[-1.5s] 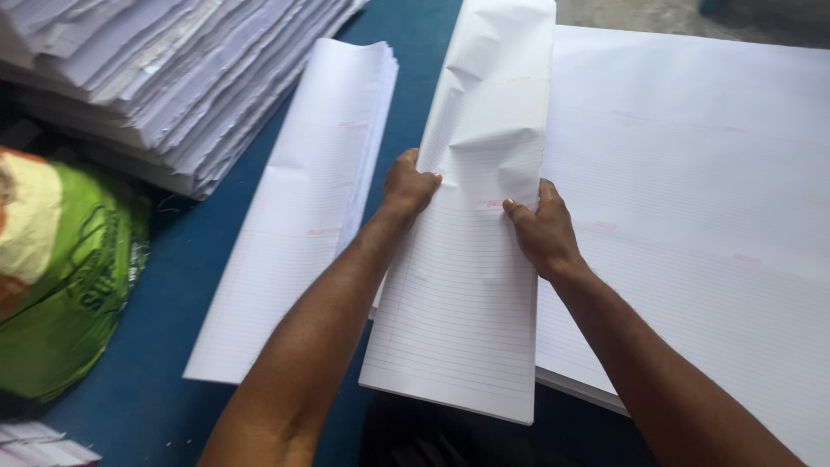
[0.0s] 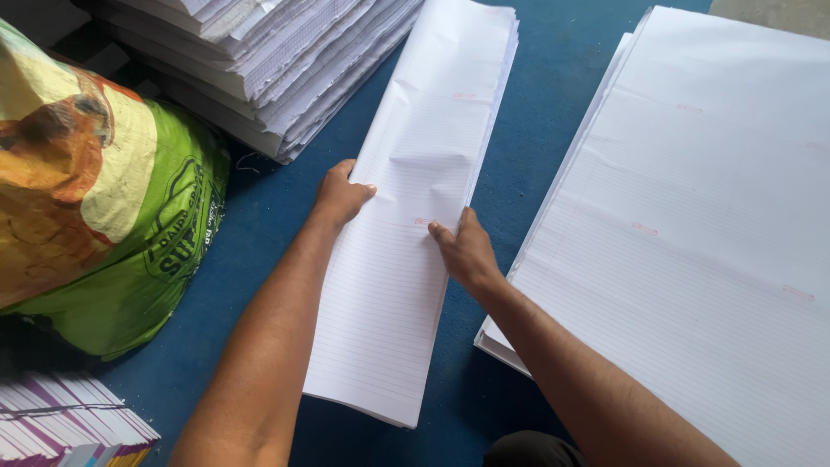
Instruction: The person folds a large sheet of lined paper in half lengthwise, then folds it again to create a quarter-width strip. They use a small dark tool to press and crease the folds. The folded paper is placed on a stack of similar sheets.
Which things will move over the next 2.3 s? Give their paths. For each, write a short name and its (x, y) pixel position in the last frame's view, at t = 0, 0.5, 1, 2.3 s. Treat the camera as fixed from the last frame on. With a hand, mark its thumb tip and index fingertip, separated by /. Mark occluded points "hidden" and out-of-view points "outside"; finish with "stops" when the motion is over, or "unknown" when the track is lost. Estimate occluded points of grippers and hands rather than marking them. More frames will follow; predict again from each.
folded lined paper strip: (410, 208) (414, 210) (419, 210) (415, 188)
left hand: (373, 186)/(359, 162) (381, 193)/(360, 168) (390, 199)/(373, 209) (513, 188)/(501, 153)
right hand: (433, 222)/(451, 217) (438, 231)/(462, 230) (437, 249)/(465, 241) (566, 226)/(569, 210)

